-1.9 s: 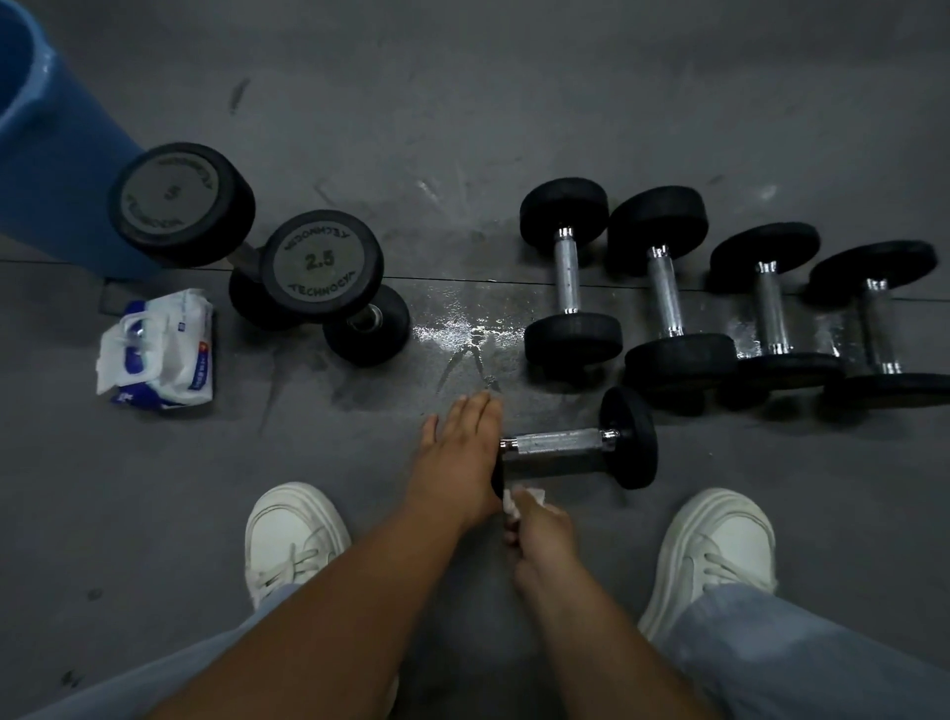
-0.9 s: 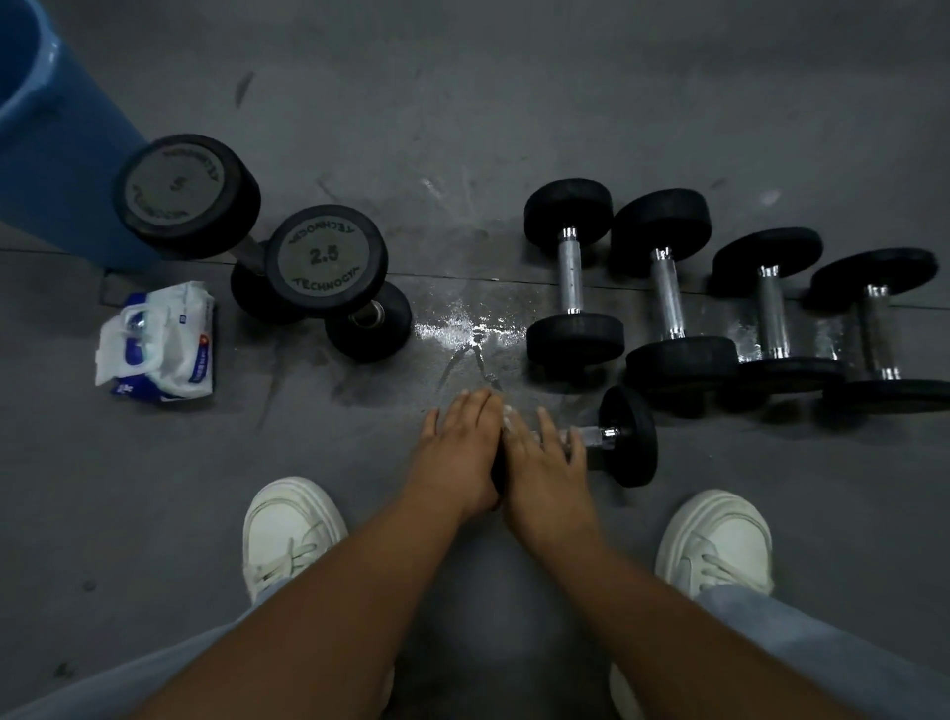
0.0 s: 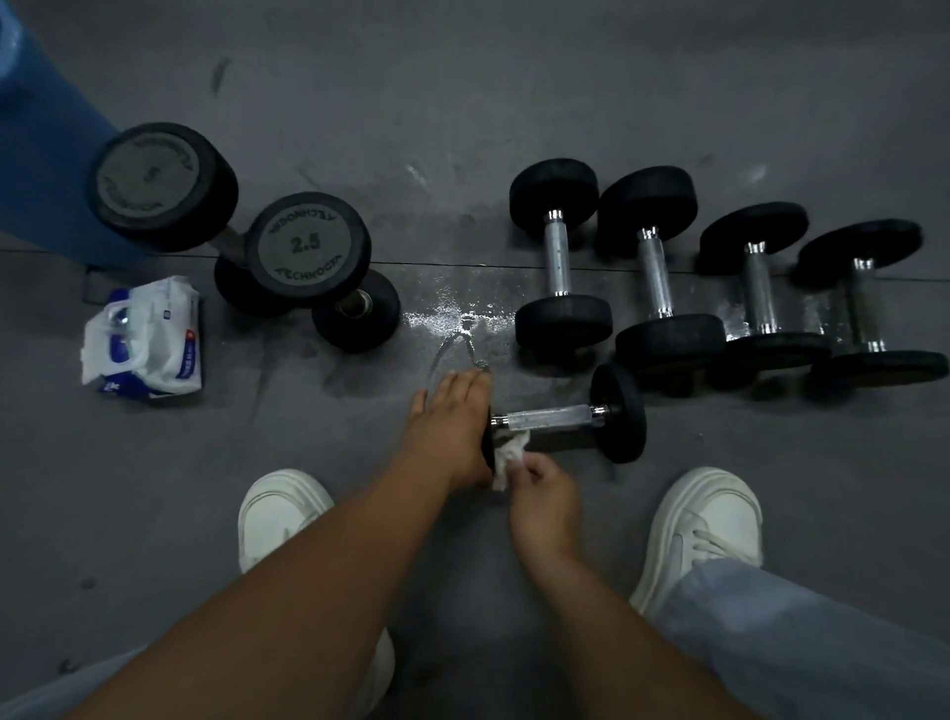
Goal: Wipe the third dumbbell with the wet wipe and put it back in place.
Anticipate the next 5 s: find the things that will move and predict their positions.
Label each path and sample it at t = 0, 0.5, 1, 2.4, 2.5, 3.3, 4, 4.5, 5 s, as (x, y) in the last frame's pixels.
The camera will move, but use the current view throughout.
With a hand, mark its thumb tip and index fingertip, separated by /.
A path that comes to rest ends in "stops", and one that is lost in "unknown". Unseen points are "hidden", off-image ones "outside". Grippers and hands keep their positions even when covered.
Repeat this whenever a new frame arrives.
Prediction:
white wet wipe: (509, 456) (514, 450) (497, 403) (503, 464) (511, 468) (511, 417) (516, 418) (516, 465) (513, 451)
left hand: (499, 467)/(485, 365) (502, 456)/(486, 366) (497, 447)/(487, 368) (496, 463)/(487, 364) (505, 467)/(487, 366) (492, 458)/(486, 368) (493, 467)/(487, 368) (501, 463)/(486, 365) (506, 460)/(486, 365)
right hand: (508, 464)/(499, 470) (494, 459)/(494, 443) (500, 428)/(490, 409) (510, 464)/(499, 466) (507, 466)/(495, 463) (507, 421)/(513, 414) (516, 473)/(498, 417) (514, 463)/(502, 462) (488, 453)/(486, 435)

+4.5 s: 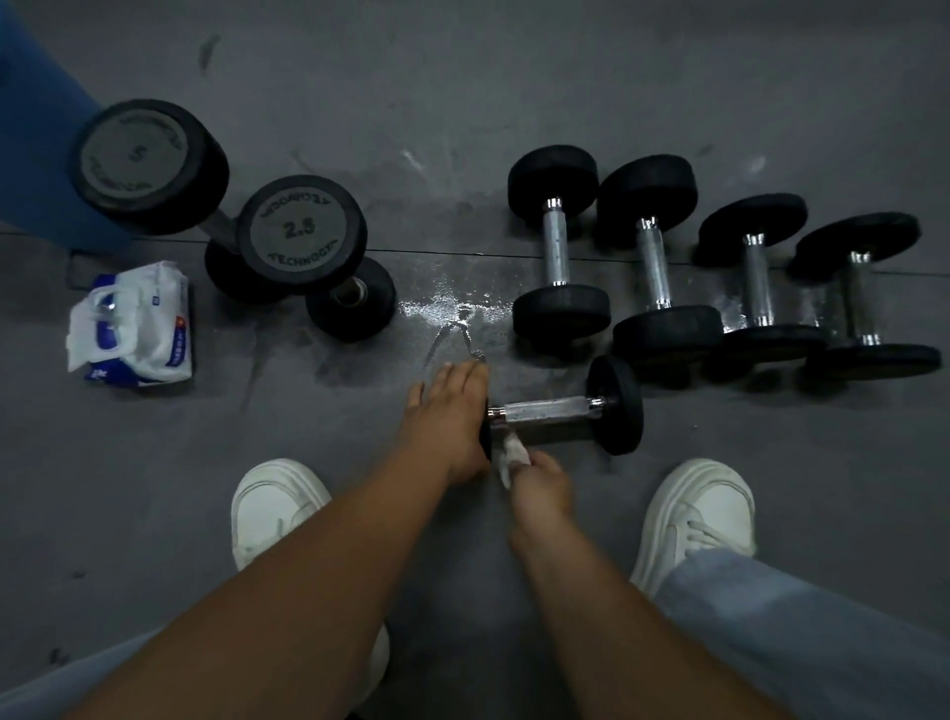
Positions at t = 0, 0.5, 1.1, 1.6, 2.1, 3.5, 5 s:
white wet wipe: (512, 456) (509, 442) (503, 414) (500, 409) (499, 404) (509, 430) (508, 443)
right hand: (511, 454)/(498, 453) (485, 444)/(483, 426) (517, 474)/(500, 430) (498, 430)/(487, 395) (500, 430)/(491, 421) (489, 426)/(500, 431) (500, 440)/(488, 428)

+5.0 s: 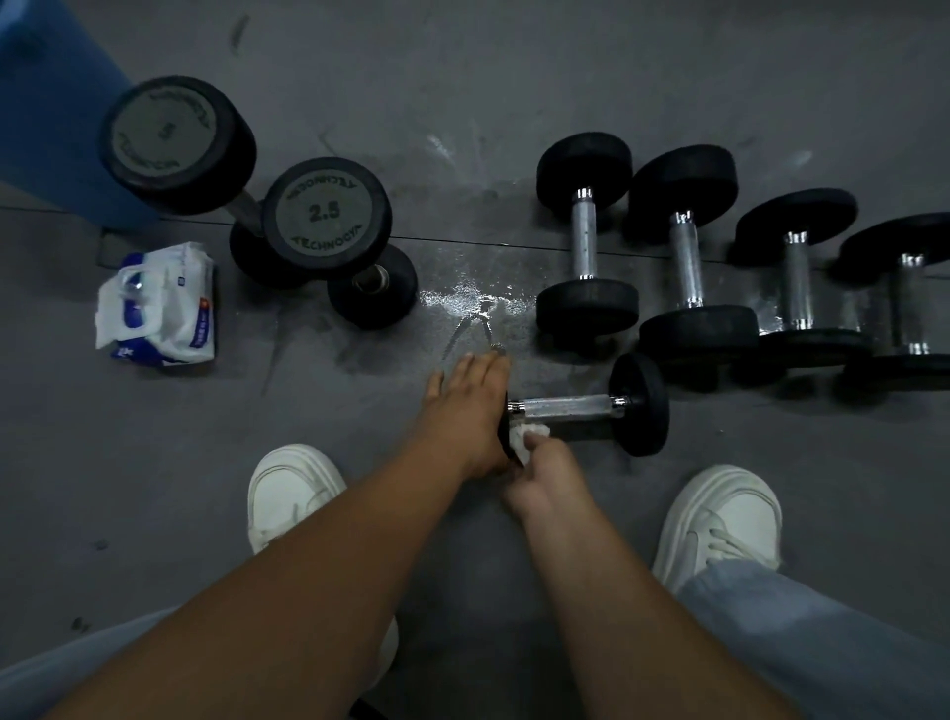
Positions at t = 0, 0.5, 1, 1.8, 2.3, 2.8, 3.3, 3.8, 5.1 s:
white wet wipe: (525, 439) (521, 380) (525, 400) (532, 438) (510, 341) (515, 380) (515, 386) (515, 389) (521, 402)
right hand: (518, 436)/(506, 423) (531, 405)/(520, 391) (527, 459)/(522, 400) (511, 441)/(508, 422) (530, 377)/(529, 361) (513, 410)/(513, 395) (526, 435)/(517, 406) (523, 425)/(518, 391) (523, 434)/(523, 402)

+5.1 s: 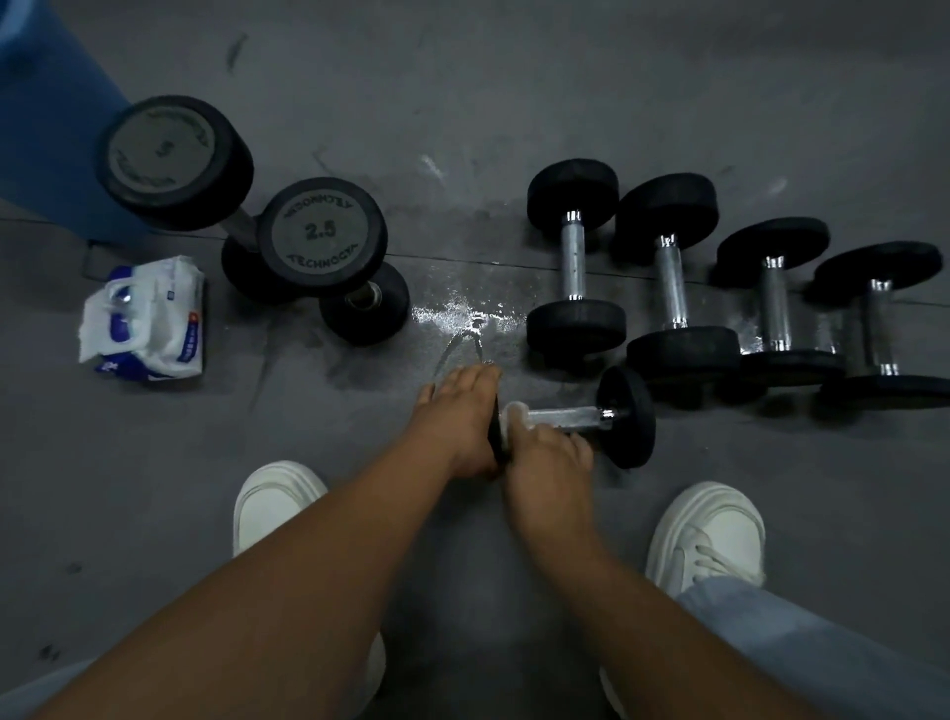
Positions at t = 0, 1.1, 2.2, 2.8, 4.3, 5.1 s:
white wet wipe: (512, 420) (508, 456) (505, 430) (515, 424) (598, 412) (591, 418)
left hand: (503, 459)/(498, 365) (504, 467)/(496, 364) (499, 467)/(496, 366) (500, 463)/(498, 366) (498, 471)/(514, 365) (493, 478)/(505, 384)
right hand: (514, 453)/(514, 420) (515, 484)/(497, 462) (516, 468)/(503, 448) (522, 446)/(526, 451) (605, 427)/(608, 429) (583, 421)/(595, 418)

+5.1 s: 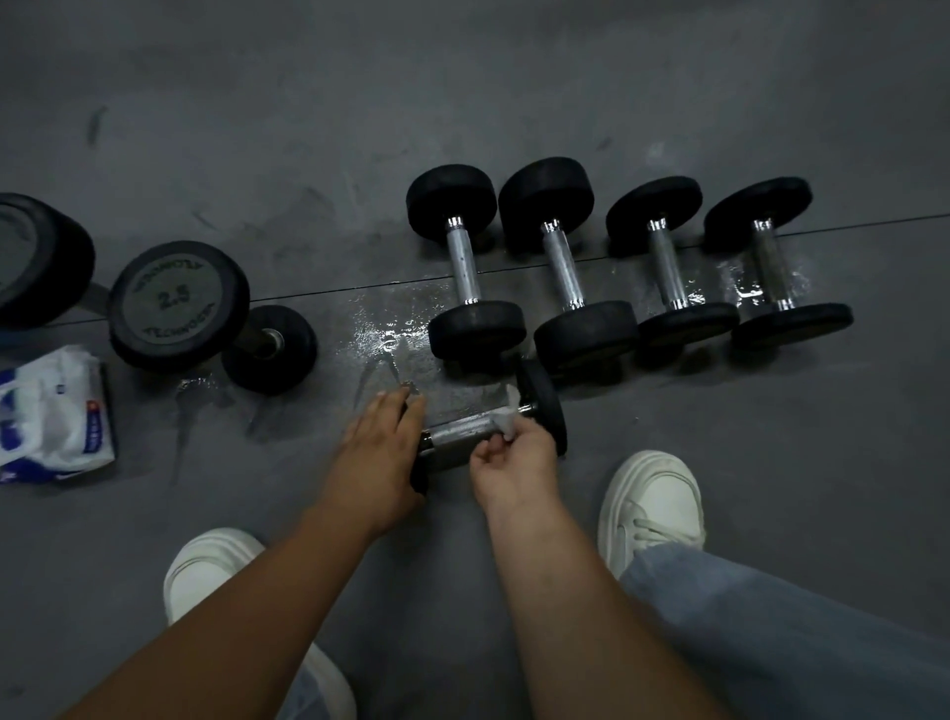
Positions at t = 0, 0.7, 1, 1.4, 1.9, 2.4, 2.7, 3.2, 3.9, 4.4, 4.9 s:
white wet wipe: (505, 416) (503, 419) (509, 428) (511, 433) (508, 437) (514, 397) (514, 397) (514, 394) (514, 434) (489, 430) (466, 421)
right hand: (498, 420)/(507, 416) (512, 405)/(495, 411) (518, 419)/(497, 424) (505, 431)/(512, 425) (500, 444)/(511, 422) (509, 458)/(520, 382) (503, 464)/(518, 385) (506, 454)/(518, 385) (496, 429)/(499, 424) (507, 403)/(498, 402) (499, 418)/(490, 412)

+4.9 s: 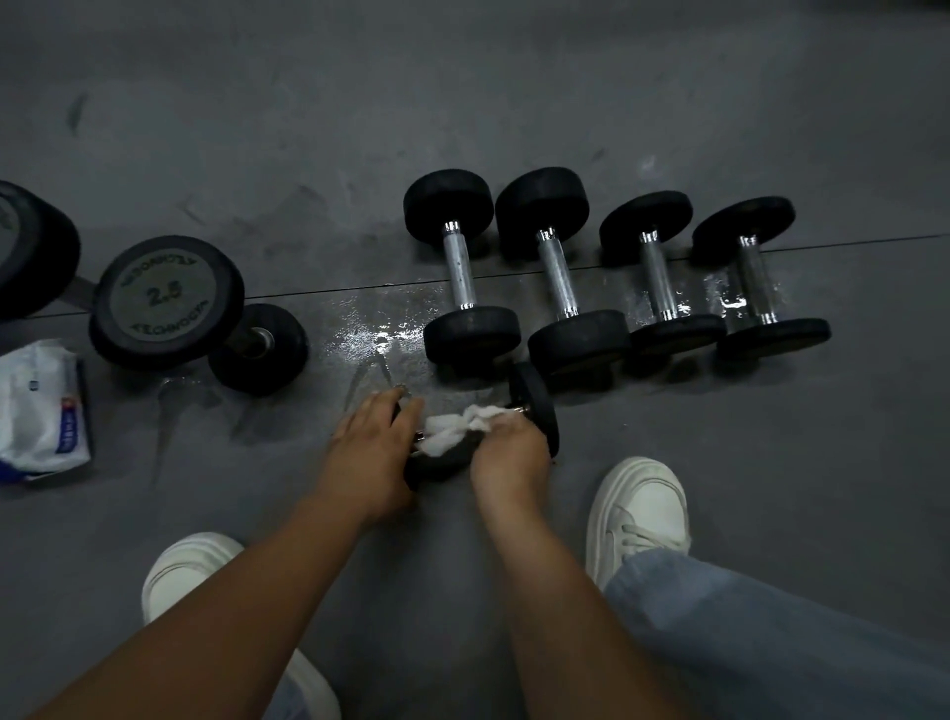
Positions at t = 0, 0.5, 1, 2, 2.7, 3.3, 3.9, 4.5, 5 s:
white wet wipe: (460, 426) (498, 402) (502, 401) (501, 396) (497, 431) (499, 433) (497, 437) (460, 397) (434, 417)
left hand: (416, 493)/(416, 394) (414, 495)/(417, 395) (419, 497)/(417, 391) (417, 492)/(418, 385) (417, 496)/(417, 387) (419, 489)/(418, 387) (415, 494)/(417, 383) (408, 485)/(411, 365) (386, 452)/(383, 375)
right hand: (493, 423)/(483, 417) (496, 443)/(503, 384) (457, 451)/(488, 403) (474, 451)/(486, 389) (490, 438)/(503, 424) (509, 403)/(498, 423) (499, 409)/(484, 431) (464, 447)/(468, 405) (452, 428)/(438, 418)

